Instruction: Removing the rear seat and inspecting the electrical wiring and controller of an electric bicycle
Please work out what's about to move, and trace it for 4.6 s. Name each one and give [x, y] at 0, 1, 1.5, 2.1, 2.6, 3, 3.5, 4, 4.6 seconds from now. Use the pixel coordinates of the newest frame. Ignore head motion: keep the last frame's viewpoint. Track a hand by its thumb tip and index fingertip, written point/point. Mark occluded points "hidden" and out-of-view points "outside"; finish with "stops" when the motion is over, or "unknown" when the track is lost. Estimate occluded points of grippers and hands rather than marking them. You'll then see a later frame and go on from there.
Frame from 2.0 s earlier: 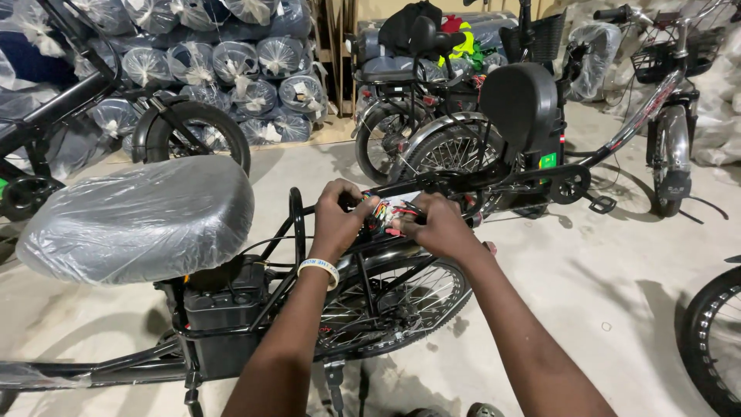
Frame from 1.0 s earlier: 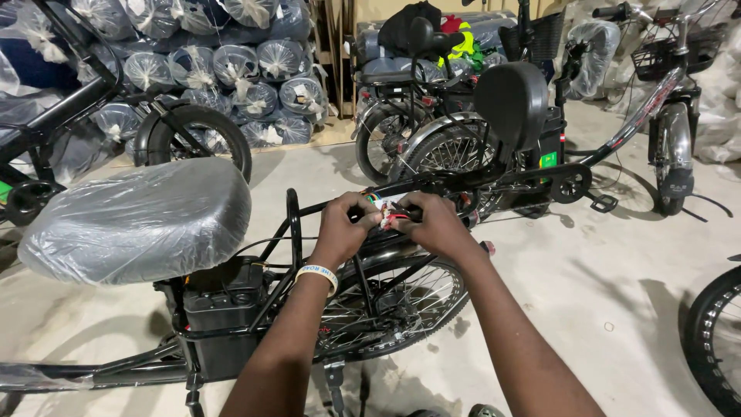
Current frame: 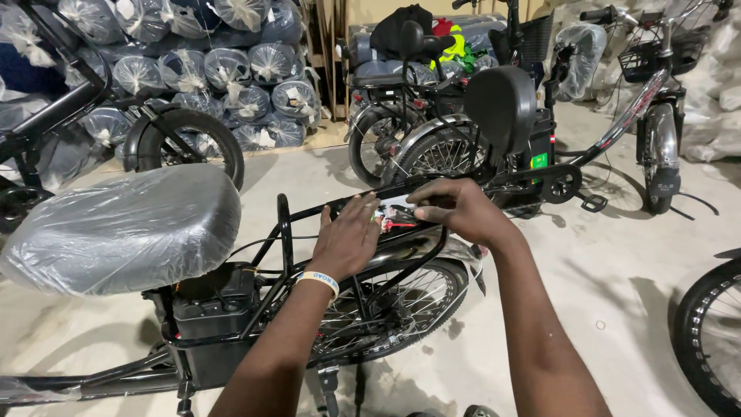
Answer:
silver controller box with coloured wires: [396, 211] [385, 206] [382, 213] [374, 209] [379, 214] [381, 212] [382, 218] [380, 212] [382, 213]
left hand: [377, 220]/[379, 204] [371, 214]/[373, 213] [370, 214]/[358, 196] [361, 209]/[357, 205] [360, 217]/[358, 227] [361, 211]/[352, 195] [353, 213]/[353, 207] [365, 209]/[360, 196] [365, 211]/[361, 205]
right hand: [417, 215]/[408, 200] [384, 184]/[384, 172] [377, 193]/[369, 191] [367, 203]/[362, 198] [357, 198]/[360, 200] [362, 188]/[364, 189] [368, 201]/[366, 201] [381, 201]/[373, 204] [394, 194]/[378, 183]

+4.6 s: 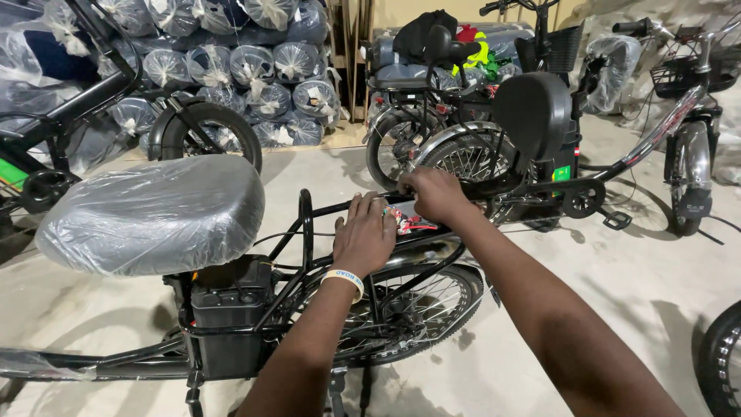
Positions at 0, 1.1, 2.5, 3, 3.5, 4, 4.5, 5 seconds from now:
silver controller box with coloured wires: [405, 215] [415, 211] [409, 209] [413, 207] [412, 207] [413, 209] [419, 207] [411, 213]
left hand: [390, 213]/[385, 206] [397, 211]/[401, 205] [405, 212]/[411, 210] [408, 221]/[407, 204] [401, 214]/[405, 195] [405, 218]/[401, 202] [391, 216]/[396, 193] [392, 217]/[399, 200]
right hand: [417, 198]/[402, 185] [431, 232]/[423, 222] [420, 218]/[416, 210] [429, 226]/[425, 224] [417, 226]/[417, 225] [423, 221]/[416, 214] [410, 253]/[404, 203] [415, 256]/[420, 197]

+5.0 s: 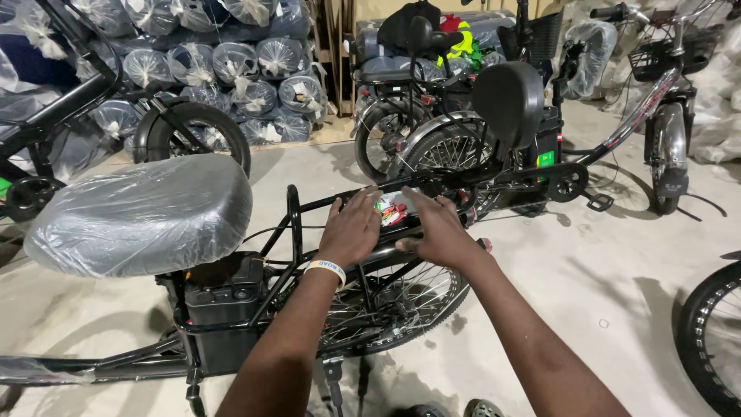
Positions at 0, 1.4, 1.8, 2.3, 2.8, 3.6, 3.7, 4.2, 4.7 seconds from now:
left hand: [376, 211]/[383, 194] [361, 222]/[344, 194] [360, 237]/[345, 215] [361, 245]/[343, 215] [356, 265]/[339, 224] [281, 314]/[267, 288] [281, 306]/[269, 280] [281, 257]/[289, 239] [329, 230]/[328, 220]
right hand: [399, 247]/[402, 190] [395, 271]/[391, 204] [375, 270]/[377, 192] [378, 251]/[363, 201] [363, 272]/[360, 205] [358, 303]/[367, 277] [361, 298]/[363, 281] [346, 251]/[347, 247] [375, 226]/[364, 210]

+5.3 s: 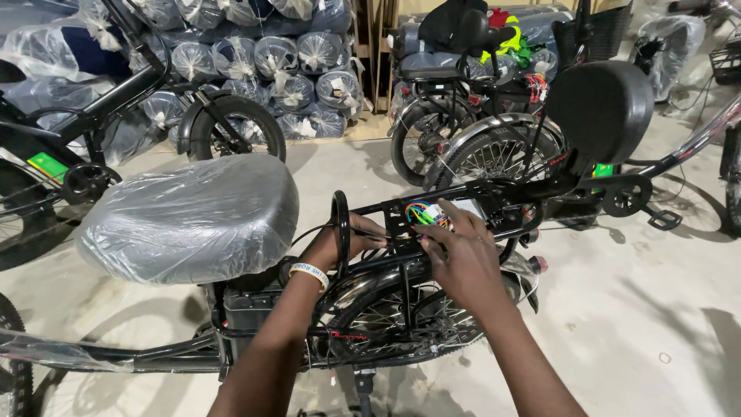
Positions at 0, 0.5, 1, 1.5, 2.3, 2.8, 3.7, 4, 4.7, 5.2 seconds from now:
silver controller box with coloured wires: [457, 212] [460, 211] [454, 218] [443, 221] [445, 222] [442, 225] [449, 212] [460, 214] [527, 180] [512, 215]
left hand: [384, 244]/[390, 232] [393, 249]/[396, 241] [360, 234]/[359, 221] [416, 270]/[407, 267] [419, 224]/[407, 210] [413, 210]/[403, 212] [421, 205]/[422, 207] [406, 215]/[414, 198] [439, 216]/[438, 210] [424, 214]/[426, 211]
right hand: [426, 243]/[416, 231] [435, 242]/[423, 225] [478, 224]/[487, 195] [450, 228]/[453, 201] [453, 211]/[439, 198] [436, 218]/[428, 193] [443, 178]/[434, 184] [443, 191]/[451, 162] [539, 156]/[572, 144] [524, 220]/[550, 204]

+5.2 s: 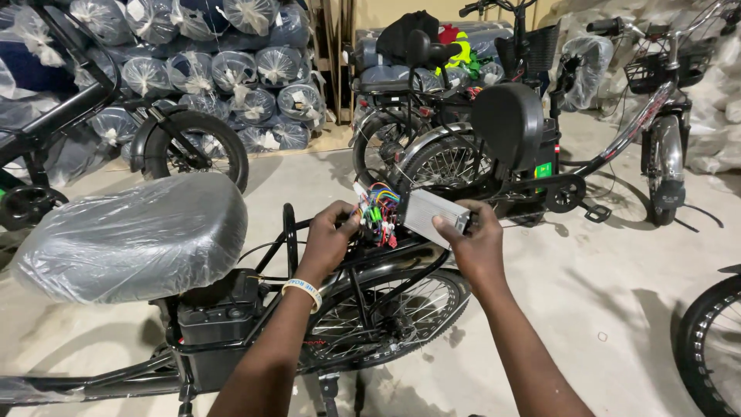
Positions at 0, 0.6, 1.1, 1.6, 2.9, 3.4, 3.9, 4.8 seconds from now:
silver controller box with coloured wires: [431, 217] [452, 203] [449, 200] [437, 194] [448, 196] [458, 204] [456, 212] [426, 220]
left hand: [359, 219]/[360, 217] [372, 221]/[373, 217] [387, 233]/[381, 228] [369, 218]/[371, 218] [365, 229]/[367, 220] [358, 217]/[355, 206] [338, 303]/[335, 277] [311, 315]/[321, 301]
right hand: [437, 220]/[460, 206] [468, 197]/[486, 182] [477, 189]/[479, 184] [462, 198]/[476, 182] [477, 191]/[483, 183] [484, 197]/[489, 193] [466, 206]/[496, 206] [421, 212]/[473, 202]

